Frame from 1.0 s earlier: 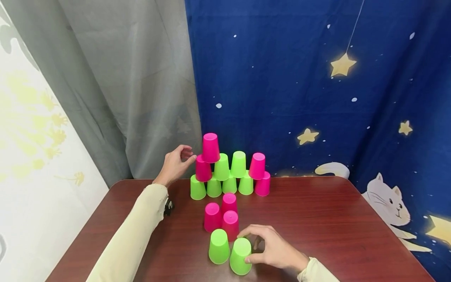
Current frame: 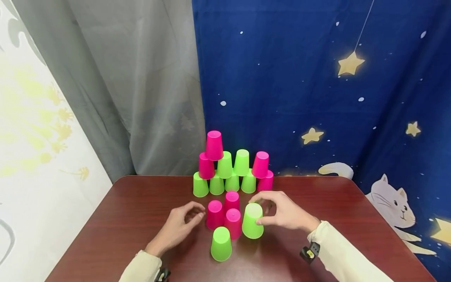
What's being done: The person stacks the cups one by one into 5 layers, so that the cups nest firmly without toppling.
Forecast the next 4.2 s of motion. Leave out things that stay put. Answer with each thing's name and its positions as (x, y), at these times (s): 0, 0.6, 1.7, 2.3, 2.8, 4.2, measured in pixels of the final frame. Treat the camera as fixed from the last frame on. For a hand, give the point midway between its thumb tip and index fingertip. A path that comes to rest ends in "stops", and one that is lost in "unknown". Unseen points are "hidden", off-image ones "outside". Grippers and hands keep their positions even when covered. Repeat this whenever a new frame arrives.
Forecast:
green plastic cup: (253, 221) (253, 195) (254, 147) stops
green plastic cup: (221, 244) (222, 244) (223, 246) (223, 245) (224, 245) (224, 160)
left hand: (200, 213) (218, 236) (222, 242) (221, 241) (221, 241) (220, 152)
right hand: (248, 215) (249, 188) (251, 139) (250, 137) (250, 137) (234, 214)

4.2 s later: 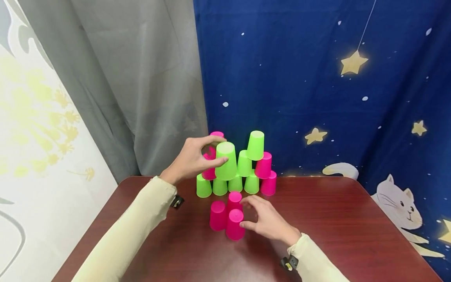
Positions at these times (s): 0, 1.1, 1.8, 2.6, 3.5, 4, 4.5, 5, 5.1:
green plastic cup: (226, 161) (237, 144) stops
pink plastic cup: (235, 225) (234, 226) (234, 227) (234, 227) (237, 223) (243, 210) (246, 190) (246, 160) (246, 153)
left hand: (222, 153) (233, 135) (231, 135) (225, 129) (209, 187) (216, 208) stops
right hand: (236, 215) (230, 221) (229, 220) (228, 222) (232, 215) (237, 203) (241, 181) (241, 150) (242, 142)

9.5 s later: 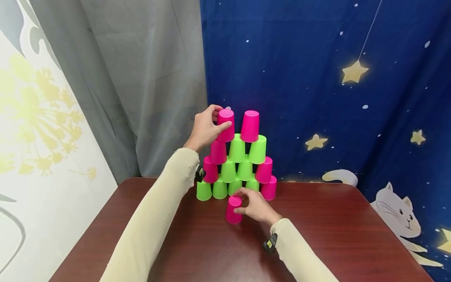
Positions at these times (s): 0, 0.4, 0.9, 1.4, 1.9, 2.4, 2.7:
pink plastic cup: (234, 210) (234, 210) (233, 211) (233, 211) (234, 208) (236, 195) (237, 183)
left hand: (222, 116) (224, 115) (222, 116) (212, 121) (199, 160) (208, 211) (211, 227)
right hand: (229, 204) (229, 204) (228, 205) (228, 205) (229, 200) (231, 187) (232, 174)

